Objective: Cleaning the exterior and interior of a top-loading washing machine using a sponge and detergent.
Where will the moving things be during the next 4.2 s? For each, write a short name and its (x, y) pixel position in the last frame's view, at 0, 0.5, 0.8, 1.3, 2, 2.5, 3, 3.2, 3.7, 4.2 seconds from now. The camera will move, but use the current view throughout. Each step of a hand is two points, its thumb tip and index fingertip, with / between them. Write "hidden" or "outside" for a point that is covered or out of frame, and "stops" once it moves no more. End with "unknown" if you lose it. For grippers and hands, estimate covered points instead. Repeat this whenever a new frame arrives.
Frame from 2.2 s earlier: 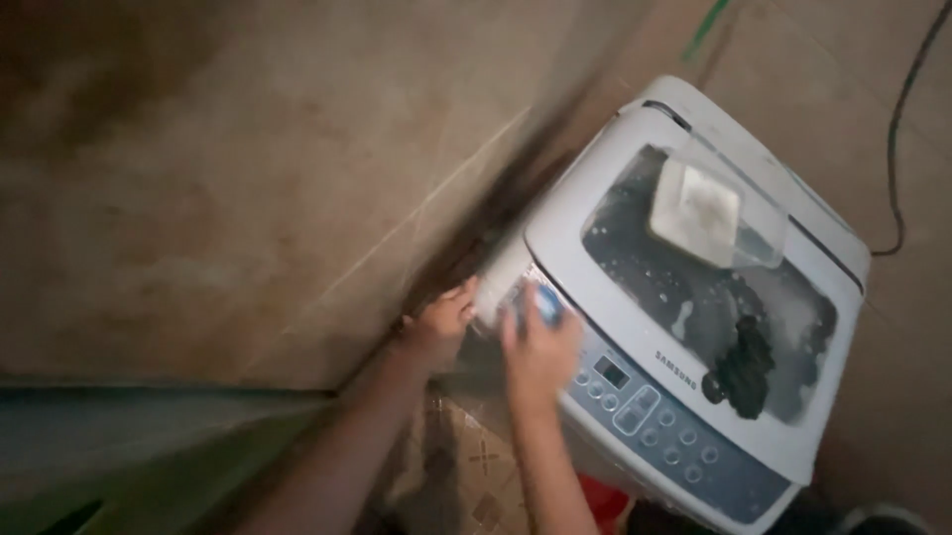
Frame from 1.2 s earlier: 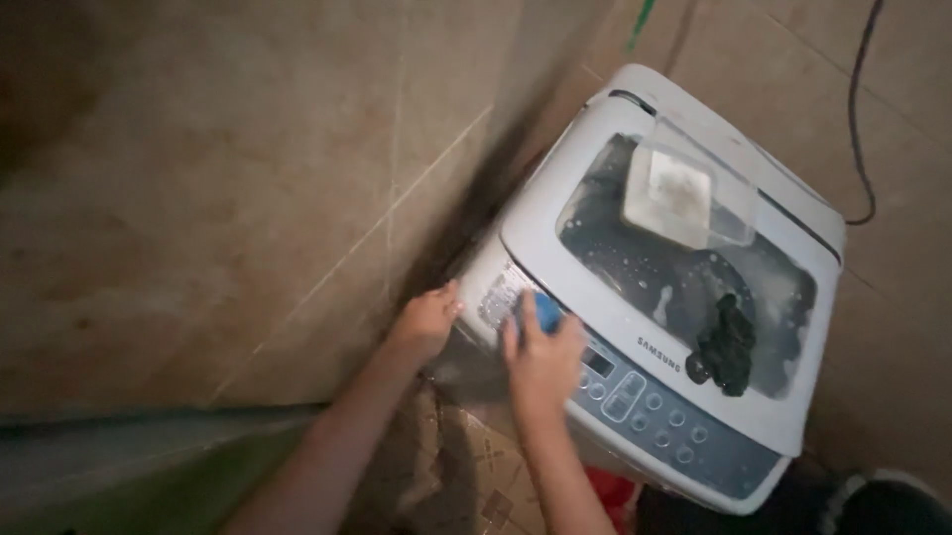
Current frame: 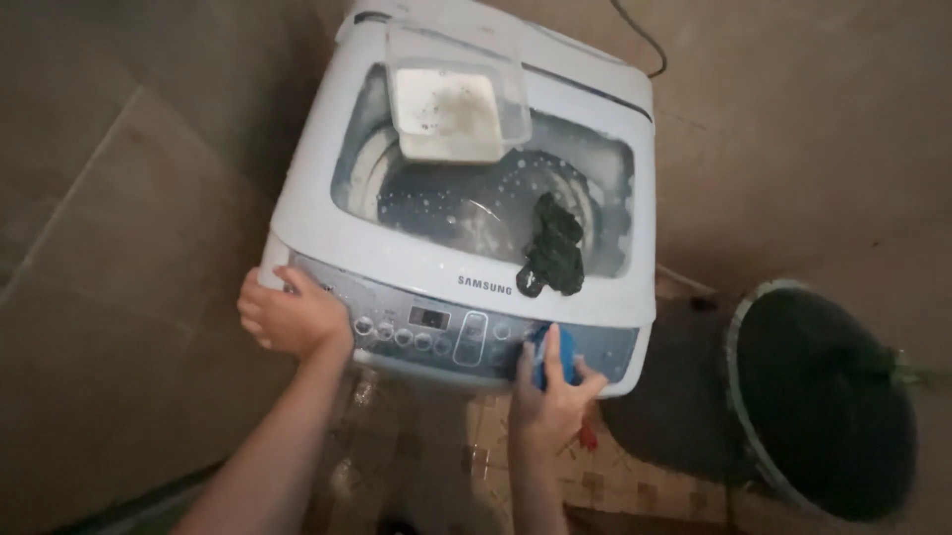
blue scrub brush: (552, 355) (547, 349) (616, 301) (567, 352) hidden hidden (524, 331) (443, 356) (626, 279) (615, 224)
washing machine lid with window: (479, 186) (479, 186) (482, 197) (501, 187) (494, 175) (492, 179) (484, 178) (484, 182) (484, 206) (484, 206)
left hand: (286, 268)/(259, 274) (392, 291)/(405, 244) (404, 294)/(435, 269) (424, 267)/(451, 242) (425, 260)/(447, 231) (419, 263)/(449, 235) (411, 267)/(440, 234) (413, 272)/(439, 241) (428, 285)/(441, 229) (453, 252)/(439, 195)
right hand: (521, 351)/(550, 327) (525, 350)/(550, 319) (601, 301)/(631, 287) (546, 339)/(591, 339) (453, 281)/(482, 272) (494, 295)/(523, 297) (515, 309)/(553, 313) (440, 361)/(475, 343) (609, 278)/(647, 261) (596, 228)/(623, 206)

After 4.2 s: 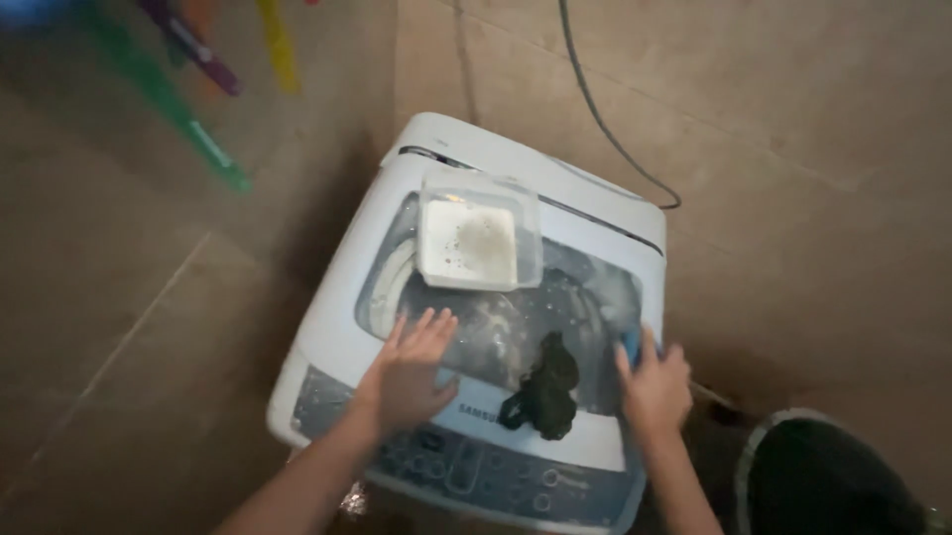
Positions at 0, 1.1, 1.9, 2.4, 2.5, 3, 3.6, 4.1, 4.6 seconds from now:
blue scrub brush: (632, 348) (562, 277) (654, 358) (598, 344) (638, 292) (624, 289) (636, 264) (613, 276) (587, 291)
left hand: (458, 378)/(450, 318) (459, 376)/(452, 312) (465, 357)/(442, 303) (463, 347)/(450, 307) (460, 349)/(449, 307) stops
right hand: (612, 352)/(642, 328) (556, 293)/(573, 275) (635, 362)/(636, 325) (593, 348)/(593, 318) (619, 295)/(626, 273) (611, 295)/(614, 279) (616, 273)/(628, 257) (598, 284)/(608, 265) (576, 301)/(582, 281)

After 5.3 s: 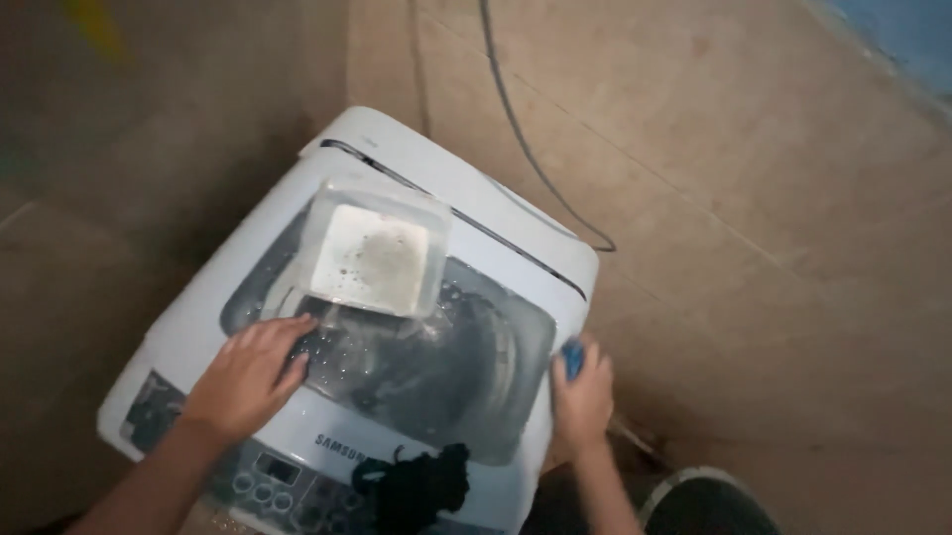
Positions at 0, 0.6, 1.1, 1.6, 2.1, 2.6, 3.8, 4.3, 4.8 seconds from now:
blue scrub brush: (573, 358) (573, 392) (583, 320) (572, 292) (584, 372) (571, 413) (580, 388) (537, 422) (543, 436)
left hand: (305, 361)/(308, 322) (307, 366)/(304, 324) (299, 357)/(307, 323) (303, 360)/(315, 323) (440, 429)/(455, 388) (484, 391)/(502, 361) (484, 382)/(501, 357) stops
right hand: (555, 365)/(580, 345) (557, 387)/(562, 383) (562, 320)/(578, 311) (551, 296)/(569, 286) (568, 363)/(576, 356) (559, 399)/(563, 398) (568, 380)/(577, 372) (526, 407)/(544, 389) (531, 416)/(549, 400)

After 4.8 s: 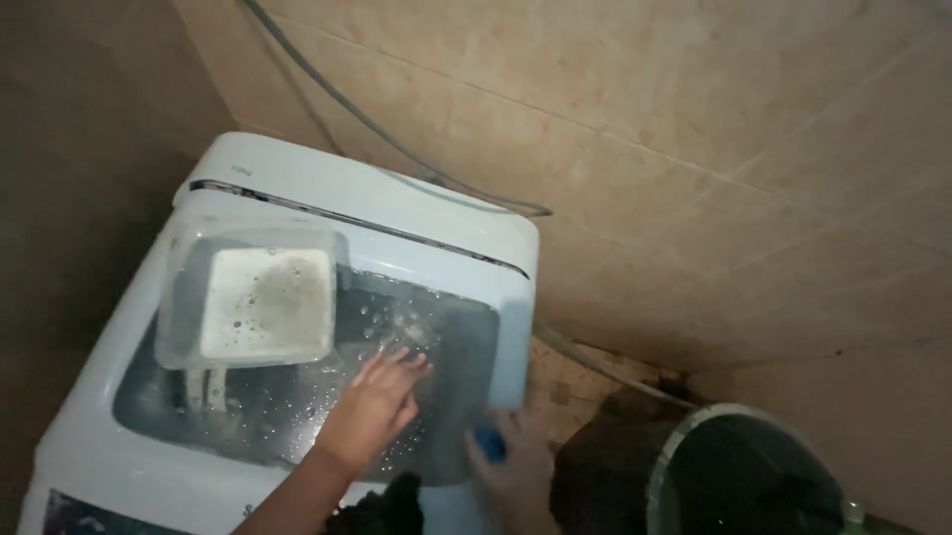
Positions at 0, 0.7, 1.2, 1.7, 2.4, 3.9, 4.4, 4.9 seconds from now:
blue scrub brush: (489, 441) (467, 459) (517, 453) (536, 361) (530, 406) (413, 201) (459, 187) (402, 227)
right hand: (474, 422)/(491, 400) (452, 439)/(470, 415) (522, 416)/(527, 404) (550, 346)/(548, 349) (551, 371)/(552, 384) (413, 202)/(444, 192) (440, 187)/(469, 177) (388, 235)/(408, 199)

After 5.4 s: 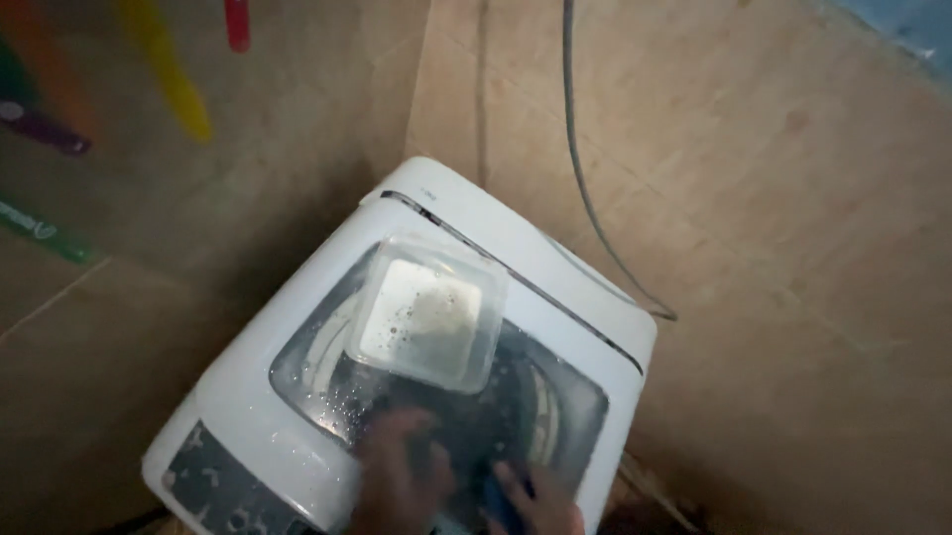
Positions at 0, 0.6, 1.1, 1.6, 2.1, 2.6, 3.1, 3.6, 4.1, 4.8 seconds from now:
blue scrub brush: (503, 498) (462, 461) (366, 462) (283, 417) (293, 370) (295, 436) (525, 370) stops
dark green scouring cloth: outside outside outside outside outside outside outside outside outside (564, 488)
clear plastic detergent dipper: (428, 315) (425, 325) (305, 288) (218, 284) (181, 287) (216, 275) (323, 342) (358, 346) (348, 344) (348, 344)
left hand: (434, 442)/(423, 420) (366, 350)/(352, 322) (222, 317)/(252, 301) (120, 317)/(158, 298) (69, 319)/(110, 292) (109, 317)/(147, 288) (233, 363)/(258, 337) (254, 363)/(276, 349) (247, 385)/(221, 344) (247, 389)/(212, 350)
right hand: (508, 495)/(518, 449) (462, 461)/(473, 411) (363, 456)/(376, 401) (270, 437)/(278, 384) (279, 370)/(292, 327) (282, 456)/(297, 403) (453, 456)/(484, 399) outside/(488, 506) (438, 525)/(485, 476) (556, 480)/(607, 465)

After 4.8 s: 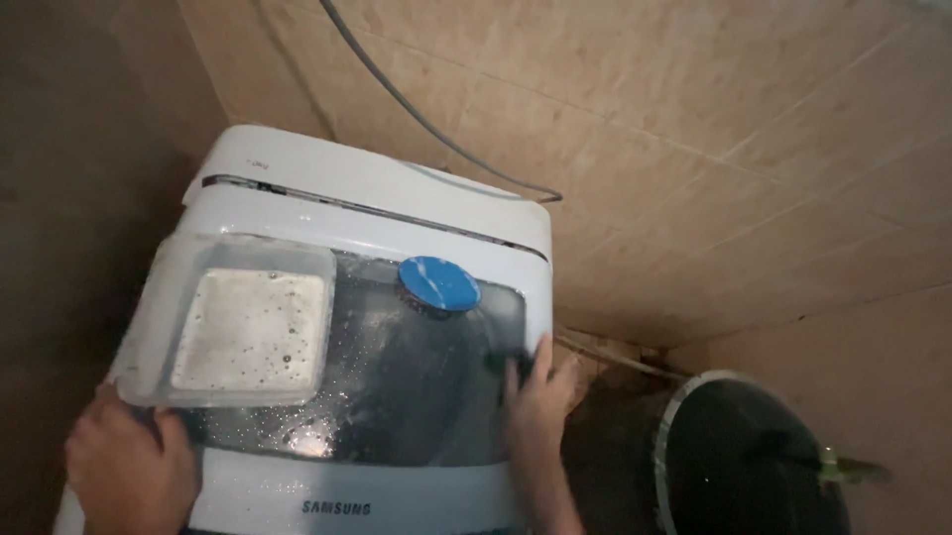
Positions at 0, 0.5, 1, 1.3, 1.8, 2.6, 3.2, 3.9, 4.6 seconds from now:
dark green scouring cloth: (513, 367) (515, 440) (560, 279) (527, 459) (546, 257) (515, 399) (235, 481) (300, 484) (260, 465)
left hand: (164, 413)/(101, 391) (167, 406)/(103, 394) (162, 406)/(109, 400) (154, 419)/(113, 406) (142, 427)/(115, 409) (164, 407)/(154, 379) (149, 395)/(134, 369) stops
right hand: (506, 365)/(543, 333) (511, 440)/(554, 408) (562, 289)/(549, 296) (535, 454)/(557, 422) (545, 262)/(547, 259) (510, 398)/(544, 364) (255, 500)/(282, 426) (332, 496)/(347, 440) (287, 484)/(301, 433)

